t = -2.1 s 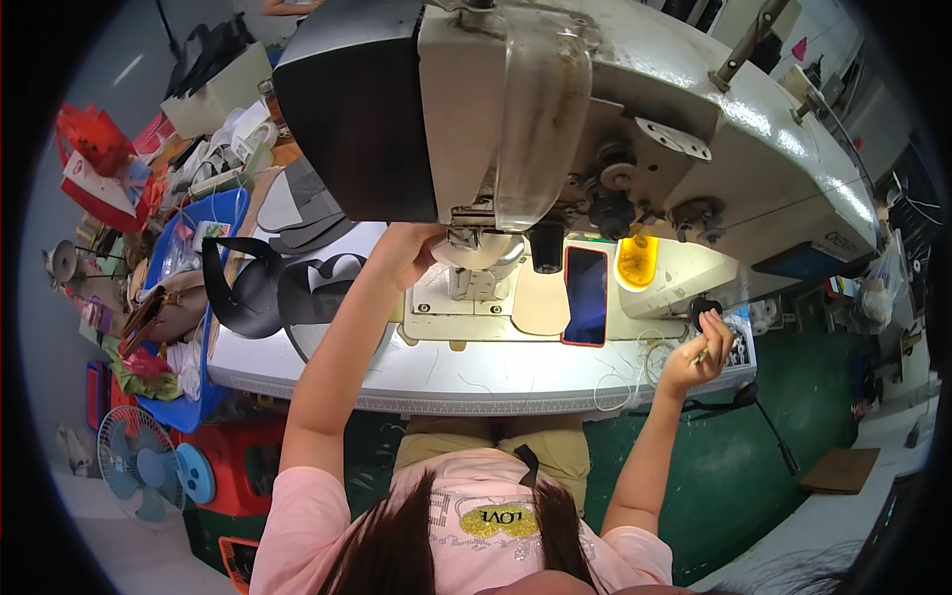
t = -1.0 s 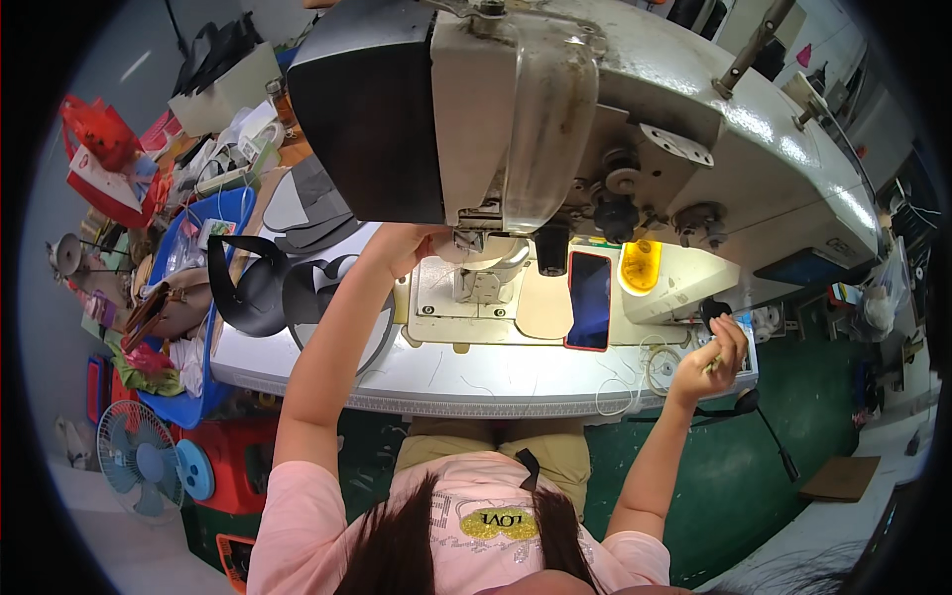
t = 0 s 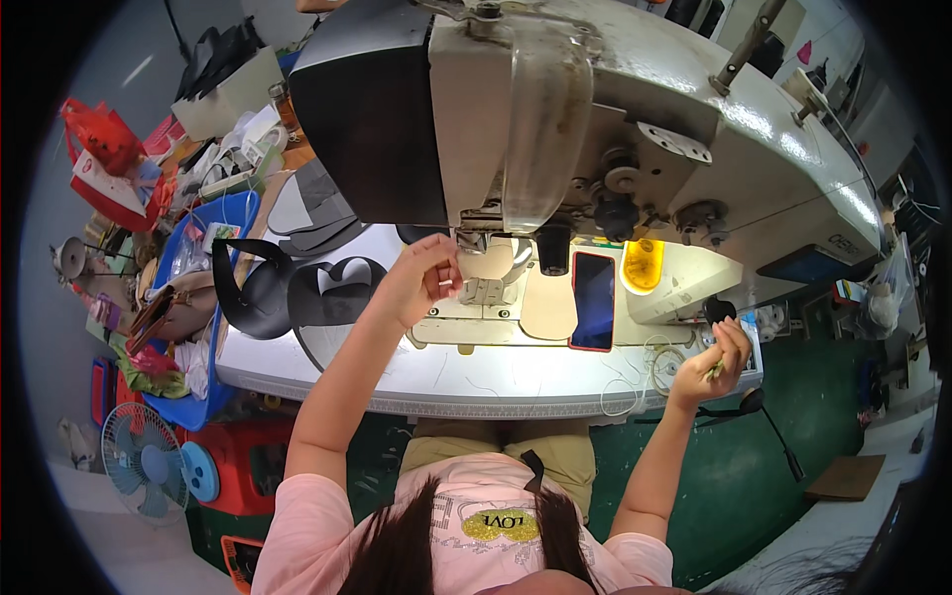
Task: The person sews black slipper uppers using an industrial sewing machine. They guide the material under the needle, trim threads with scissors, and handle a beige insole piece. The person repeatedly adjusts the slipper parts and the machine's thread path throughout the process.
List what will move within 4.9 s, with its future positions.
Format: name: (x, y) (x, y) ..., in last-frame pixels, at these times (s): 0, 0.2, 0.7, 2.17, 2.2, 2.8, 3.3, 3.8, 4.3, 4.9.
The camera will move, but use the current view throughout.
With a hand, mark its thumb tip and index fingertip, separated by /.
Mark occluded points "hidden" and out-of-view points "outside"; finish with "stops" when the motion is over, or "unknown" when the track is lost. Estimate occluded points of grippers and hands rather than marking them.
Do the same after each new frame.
beige stitched leather piece: (485, 259) (484, 254) (489, 258) (479, 248) (480, 248) (458, 256) (445, 251) (463, 271) (466, 258) (483, 266)
left hand: (456, 246)/(447, 255) (456, 229)/(462, 227) (464, 249)/(458, 242) (446, 195)/(457, 198) (446, 193)/(456, 197) (436, 245)/(440, 239) (451, 219)/(459, 215) (461, 265)/(467, 251) (456, 240)/(462, 235) (475, 264)/(478, 253)

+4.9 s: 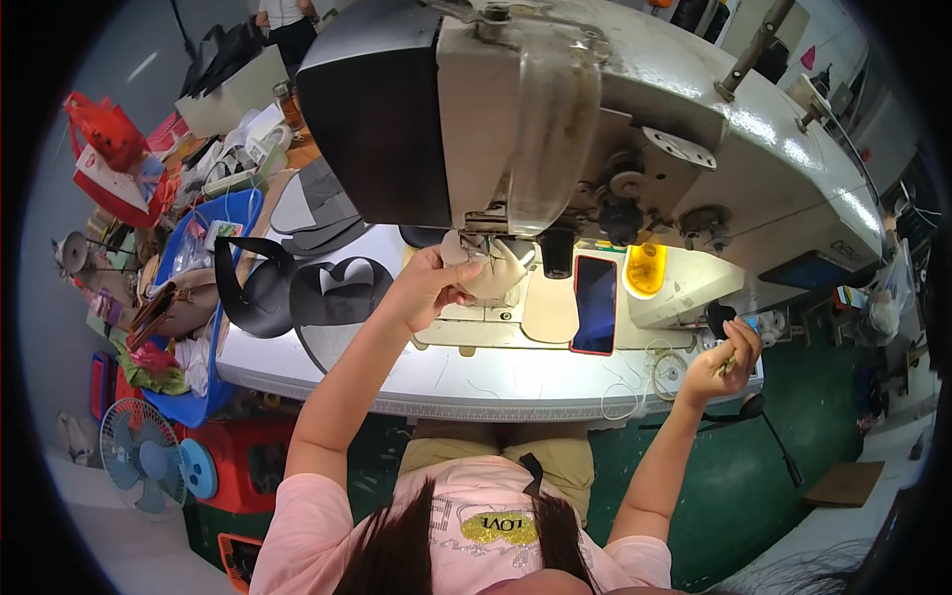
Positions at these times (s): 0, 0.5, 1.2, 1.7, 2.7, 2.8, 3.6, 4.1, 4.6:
beige stitched leather piece: (485, 268) (479, 250) (459, 254) (448, 275) (418, 333) stops
small metal thread snips: (726, 366) (724, 376) (667, 360) (465, 359) (590, 305) (590, 325) (521, 351) stops
thin sewing thread: hidden hidden hidden hidden hidden hidden (482, 346) (462, 271) (473, 249)
left hand: (477, 266)/(480, 255) (434, 232)/(433, 222) (469, 256)/(475, 252) (458, 236)/(457, 208) (509, 212)/(430, 127) (512, 276)/(456, 226) (455, 357)/(464, 339) (444, 284)/(445, 270) (453, 262)/(458, 247)
right hand: (739, 332)/(728, 326) (735, 341)/(726, 335) (655, 336)/(646, 325) (459, 305)/(428, 254) (577, 271)/(564, 266) (580, 285)/(561, 286) (512, 359)/(525, 340) (503, 347)/(520, 342) (507, 345)/(524, 334)

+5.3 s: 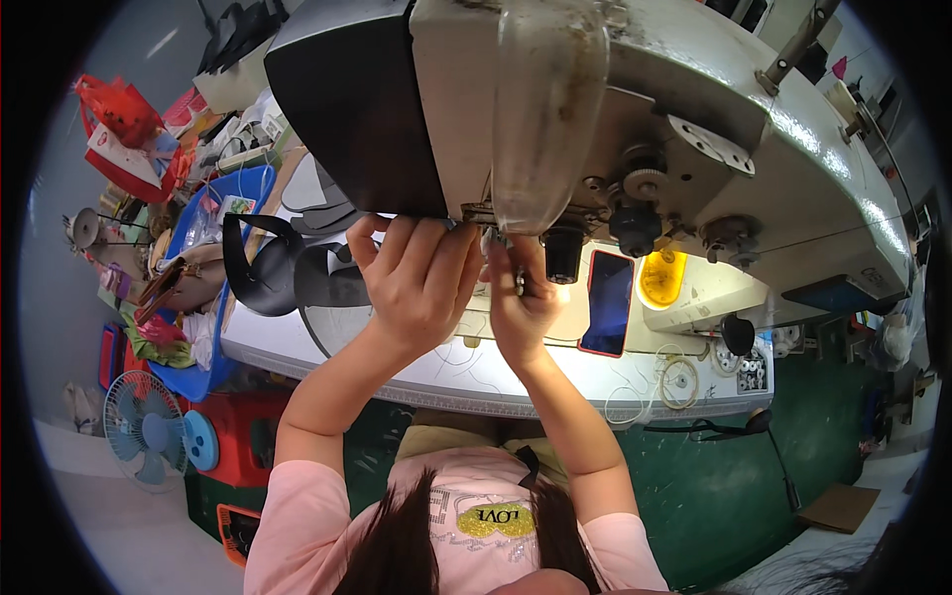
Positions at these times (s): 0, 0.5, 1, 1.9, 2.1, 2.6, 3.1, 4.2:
small metal thread snips: (519, 280) (567, 312) (549, 280) (550, 291) (549, 291) (554, 285) (555, 297) (563, 291)
thin sewing thread: (488, 234) (543, 269) (493, 233) (489, 231) (488, 231) (493, 230) (540, 263) (497, 238)
left hand: (472, 240)/(467, 225) (515, 305)/(528, 272) (482, 240)/(479, 236) (487, 225)/(479, 231) (486, 224)/(479, 228) (493, 227)/(482, 220) (513, 303)/(525, 278) (489, 242)/(486, 235)
right hand: (487, 256)/(494, 249) (534, 294)/(535, 284) (527, 264)/(527, 253) (533, 269)/(532, 251) (532, 269)/(530, 251) (531, 260)/(534, 245) (537, 275)/(530, 269) (541, 269)/(539, 253)

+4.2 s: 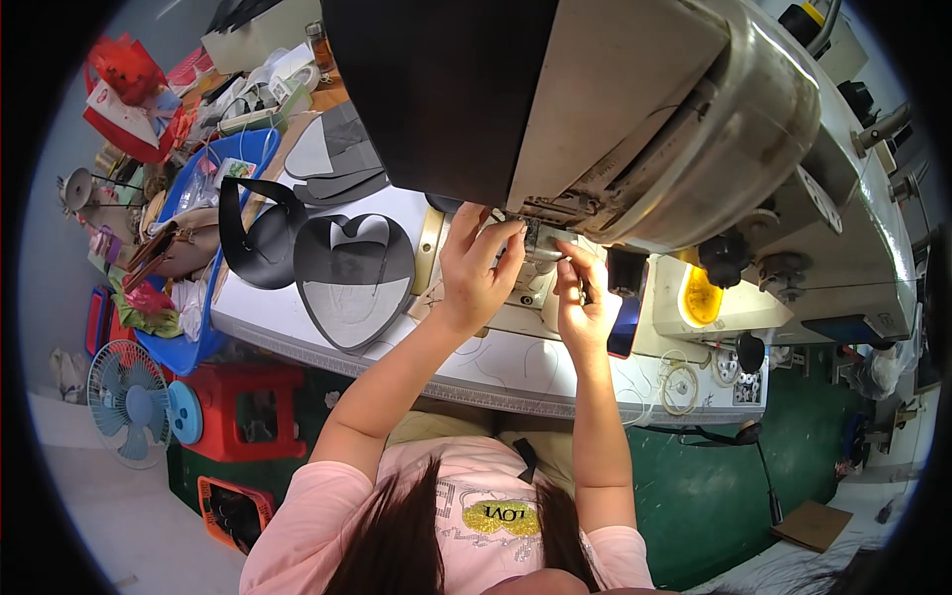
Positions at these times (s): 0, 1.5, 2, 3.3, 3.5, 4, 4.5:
small metal thread snips: (583, 289) (584, 287) (584, 286) (588, 289) (587, 290) (587, 290) (561, 268)
left hand: (516, 231)/(516, 224) (517, 228)/(519, 219) (516, 233)/(518, 223) (516, 231)/(519, 225) (516, 232)/(518, 225) (520, 230)/(522, 223) (510, 222)/(509, 198)
right hand: (563, 264)/(562, 247) (565, 262)/(561, 244) (565, 260)/(562, 245) (570, 260)/(564, 247) (570, 260)/(563, 247) (571, 261)/(565, 247) (559, 242)/(555, 231)

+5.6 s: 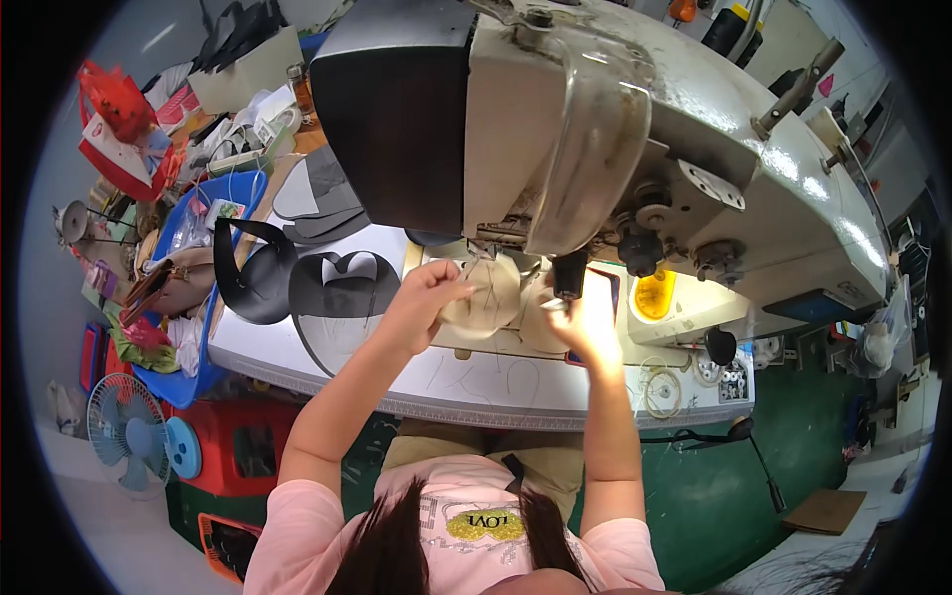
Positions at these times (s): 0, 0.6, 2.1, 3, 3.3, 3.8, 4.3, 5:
beige stitched leather piece: (480, 295) (492, 284) (492, 284) (477, 285) (418, 322) stops
small metal thread snips: (556, 305) (598, 332) (538, 298) (534, 315) (520, 310) (530, 352) (550, 347) (490, 381)
thin sewing thread: hidden hidden (535, 338) hidden hidden (499, 279) (509, 283) (441, 300)
left hand: (474, 286)/(456, 289) (450, 283)/(441, 281) (528, 367)/(541, 358) (471, 274)/(470, 255) (403, 289)/(388, 258) (483, 228)/(483, 221) (486, 282)/(492, 275) (421, 290)/(418, 265)
right hand: (553, 290)/(554, 283) (568, 318)/(578, 323) (528, 303)/(548, 293) (508, 281)/(513, 260) (484, 279)/(492, 258) (499, 305)/(505, 299) (527, 304)/(529, 301) (470, 324)/(476, 326)

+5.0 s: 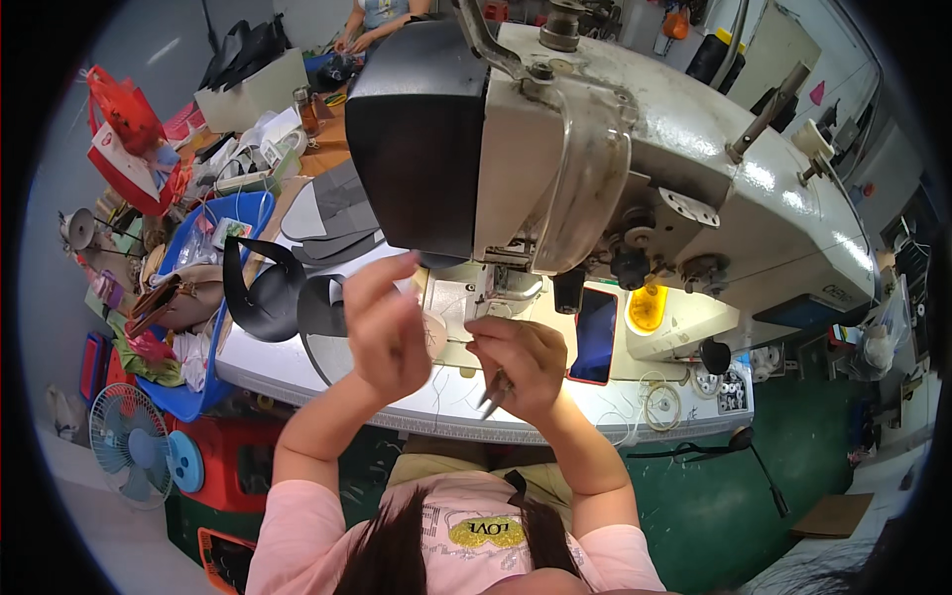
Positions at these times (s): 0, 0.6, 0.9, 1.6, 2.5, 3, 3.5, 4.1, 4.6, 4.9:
small metal thread snips: (495, 393) (535, 369) (513, 364) (528, 370) (506, 301) (548, 341) (536, 322) (542, 321) (527, 303) (561, 329)
thin sewing thread: (451, 317) (495, 357) (492, 352) (485, 274) (493, 272) (532, 303) (494, 266) (495, 266) (499, 272) (545, 293)
left hand: (433, 307)/(431, 283) (468, 363)/(480, 352) (470, 355)/(481, 346) (469, 289)/(473, 274) (482, 275)/(479, 273) (509, 332)/(526, 306) (484, 269)/(480, 267) (488, 268)/(483, 265) (482, 276)/(481, 265) (520, 318)/(536, 294)
right hand: (476, 340)/(483, 341) (527, 376)/(538, 362) (507, 366)/(521, 360) (510, 370)/(527, 360) (484, 272)/(488, 270) (519, 326)/(520, 313) (517, 321)/(516, 297) (519, 302)/(518, 298) (516, 286)/(516, 273) (527, 318)/(528, 304)

